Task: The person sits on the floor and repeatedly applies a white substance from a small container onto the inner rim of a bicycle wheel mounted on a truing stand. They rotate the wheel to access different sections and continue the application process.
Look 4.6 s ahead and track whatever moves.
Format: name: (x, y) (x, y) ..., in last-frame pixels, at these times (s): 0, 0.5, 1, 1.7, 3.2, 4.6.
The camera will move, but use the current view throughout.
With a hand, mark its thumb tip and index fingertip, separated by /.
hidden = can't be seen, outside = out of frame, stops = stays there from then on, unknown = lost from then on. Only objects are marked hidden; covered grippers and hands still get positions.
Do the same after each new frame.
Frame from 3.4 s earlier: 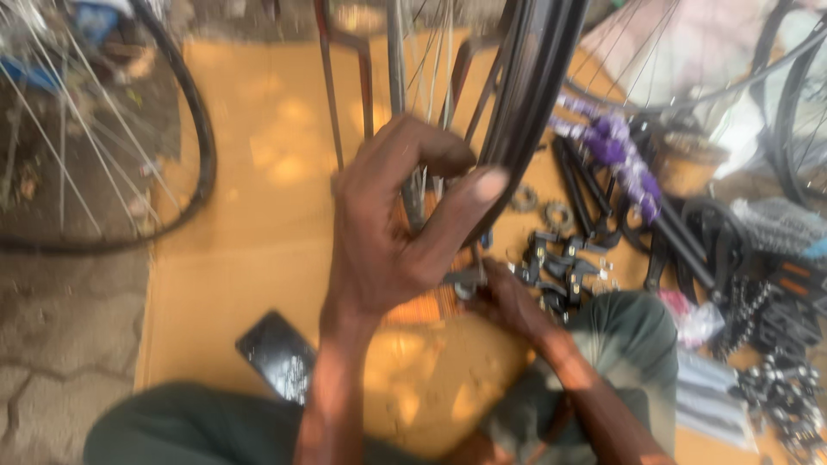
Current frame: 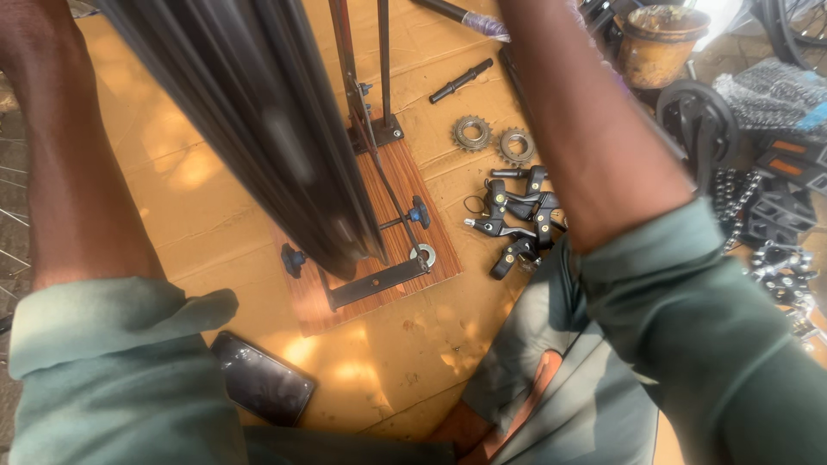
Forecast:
black-rimmed bicycle wheel: hidden hidden (263, 118) (260, 119) (256, 119) (263, 81)
round silver spoke wrench: (423, 256) (423, 256) (423, 256) (412, 243) (431, 202) (363, 151)

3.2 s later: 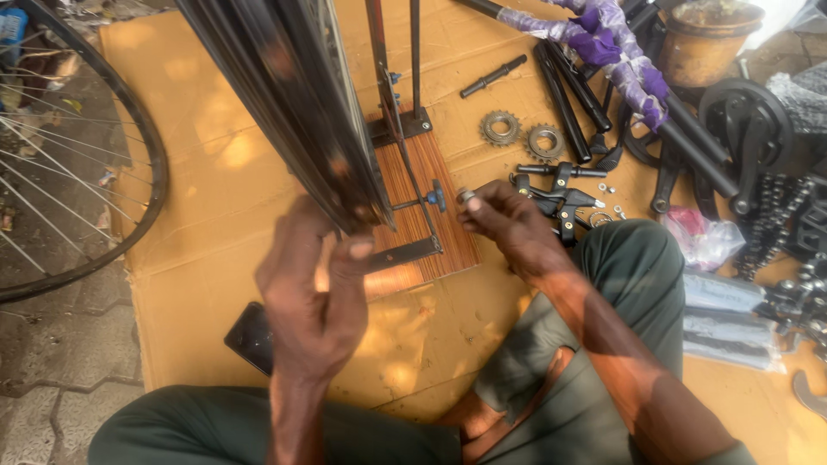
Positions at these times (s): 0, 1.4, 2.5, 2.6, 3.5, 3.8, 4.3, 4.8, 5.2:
black-rimmed bicycle wheel: (304, 103) (312, 66) outside outside outside outside outside outside outside
round silver spoke wrench: (465, 199) (401, 139) outside outside outside outside outside outside outside
left hand: (360, 230)/(367, 228) (378, 216)/(338, 195) (374, 121)/(292, 50) (382, 114)/(314, 52) (355, 94)/outside (349, 112)/outside (368, 117)/(279, 4) (375, 114)/(289, 14) (376, 104)/outside
right hand: (471, 205)/(468, 207) (403, 174)/(393, 88) outside outside outside outside outside outside outside

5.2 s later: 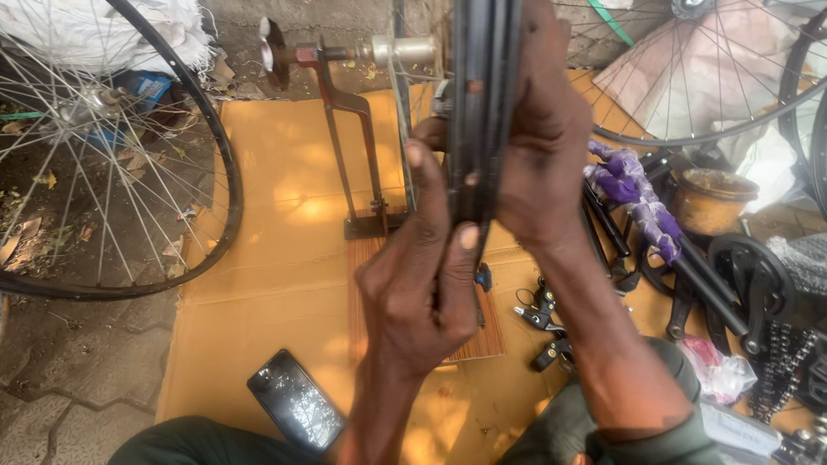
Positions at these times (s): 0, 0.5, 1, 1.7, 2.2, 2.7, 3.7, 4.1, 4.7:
black-rimmed bicycle wheel: (472, 116) (474, 118) (474, 115) (474, 138) (469, 134) (476, 126) (470, 111) (478, 118) (476, 120)
round silver spoke wrench: (445, 97) hidden hidden hidden hidden (450, 71) (438, 106) (454, 107) (455, 94)
left hand: (464, 218)/(422, 143) (468, 246)/(420, 168) (471, 191)/(436, 122) (473, 189)/(443, 138) (473, 198)/(443, 135) (473, 202)/(440, 135) (463, 244)/(438, 173) (468, 238)/(441, 156) (464, 243)/(434, 167)
right hand: (420, 126)/(459, 54) (522, 52)/(509, 34) (465, 113)/(467, 68) (489, 97)/(468, 108) (446, 108)/(470, 64) (468, 114)/(493, 103) (452, 136)/(445, 98) (436, 123)/(460, 66) (486, 122)/(498, 112)

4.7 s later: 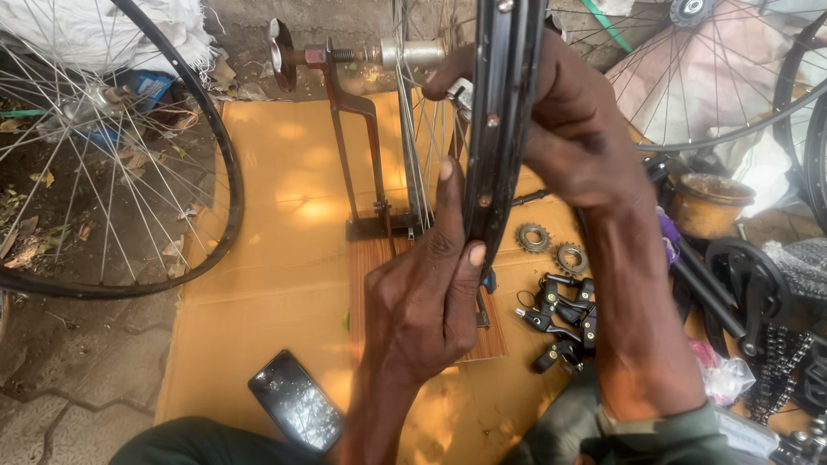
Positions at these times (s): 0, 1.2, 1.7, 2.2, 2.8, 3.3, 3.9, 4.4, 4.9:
black-rimmed bicycle wheel: (481, 123) (486, 116) (476, 116) (474, 106) (477, 117) (480, 120) (475, 121) (470, 117) (483, 117)
round silver spoke wrench: (461, 97) hidden (455, 94) (449, 79) (456, 108) (466, 68) (459, 78) (444, 44) (473, 82)
left hand: (468, 243)/(440, 168) (471, 250)/(461, 201) (465, 246)/(458, 197) (464, 243)/(456, 196) (468, 248)/(458, 198) (466, 244)/(459, 194) (469, 230)/(458, 179) (466, 231)/(449, 168) (468, 246)/(462, 191)
right hand: (491, 125)/(503, 115) (519, 97)/(524, 61) (508, 65)/(461, 80) (478, 88)/(456, 81) (427, 143)/(484, 93) (476, 110)/(511, 88) (447, 101)/(481, 41) (461, 81)/(456, 43) (461, 93)/(455, 52)

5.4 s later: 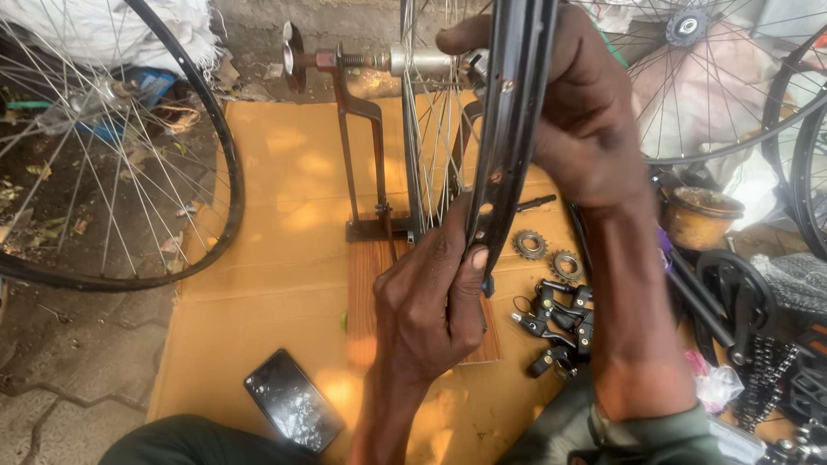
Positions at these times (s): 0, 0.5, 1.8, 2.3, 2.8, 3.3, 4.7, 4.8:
black-rimmed bicycle wheel: (488, 129) (487, 128) (484, 124) (482, 127) (486, 126) (489, 110) (484, 120) (480, 117)
round silver spoke wrench: (478, 70) hidden (473, 77) (519, 66) (564, 55) (465, 121) (468, 116) (465, 114)
left hand: (472, 244)/(468, 187) (484, 237)/(445, 181) (472, 241)/(471, 199) (485, 228)/(471, 182) (479, 224)/(454, 167) (489, 207)/(450, 143) stops
right hand: (459, 145)/(513, 111) (507, 74)/(553, 0) (443, 99)/(507, 109) (465, 114)/(509, 79) (542, 105)/(573, 33) (472, 103)/(452, 94) (476, 143)/(469, 101) (487, 147)/(463, 109)

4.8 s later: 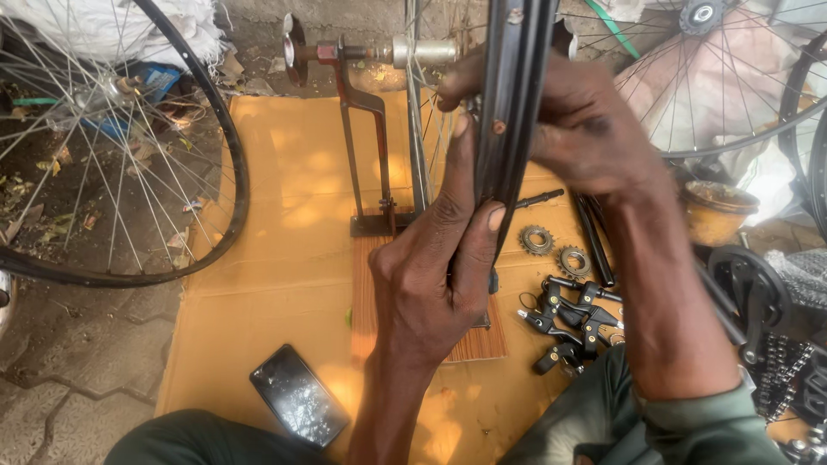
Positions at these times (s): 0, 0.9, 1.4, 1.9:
black-rimmed bicycle wheel: (488, 110) (485, 155) (478, 194) (432, 200)
round silver spoke wrench: (473, 106) (536, 161) (565, 186) (528, 274)
left hand: (490, 203)/(456, 133) (485, 213)/(448, 144) (479, 221)/(449, 143) (372, 247)/(406, 247)
right hand: (496, 140)/(471, 101) (495, 129)/(488, 114) (558, 186)/(555, 149) (523, 282)/(520, 262)

